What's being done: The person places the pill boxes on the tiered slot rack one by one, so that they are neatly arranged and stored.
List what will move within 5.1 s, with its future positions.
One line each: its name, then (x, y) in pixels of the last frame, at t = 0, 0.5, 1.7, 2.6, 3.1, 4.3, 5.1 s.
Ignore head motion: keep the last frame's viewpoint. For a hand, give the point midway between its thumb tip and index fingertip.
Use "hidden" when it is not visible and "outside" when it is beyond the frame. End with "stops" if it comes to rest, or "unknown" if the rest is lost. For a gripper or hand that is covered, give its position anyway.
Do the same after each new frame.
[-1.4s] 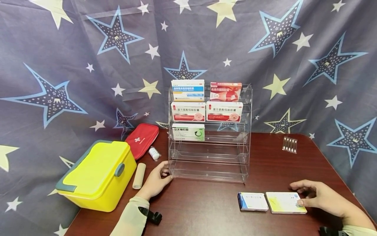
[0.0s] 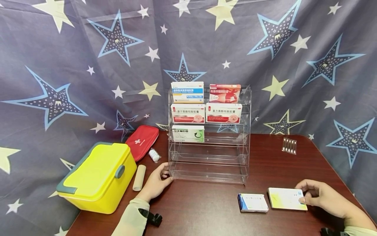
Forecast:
yellow and white pill box: (287, 199) (290, 198) (239, 124) (223, 132) stops
right hand: (293, 194) (297, 191) (252, 124) (232, 128) (230, 130) (243, 146) (260, 196)

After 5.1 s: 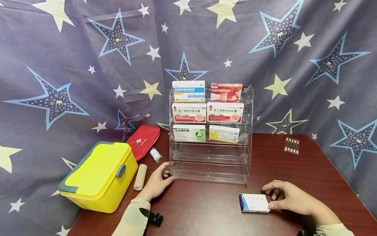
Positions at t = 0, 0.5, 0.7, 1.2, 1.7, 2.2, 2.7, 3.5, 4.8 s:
small blue and white pill box: (254, 203) (255, 204) (255, 203) (257, 203) (257, 201) (251, 185) (223, 155) (193, 148) (185, 153)
right hand: (262, 196) (259, 198) (260, 199) (263, 199) (264, 197) (259, 183) (230, 155) (198, 147) (189, 152)

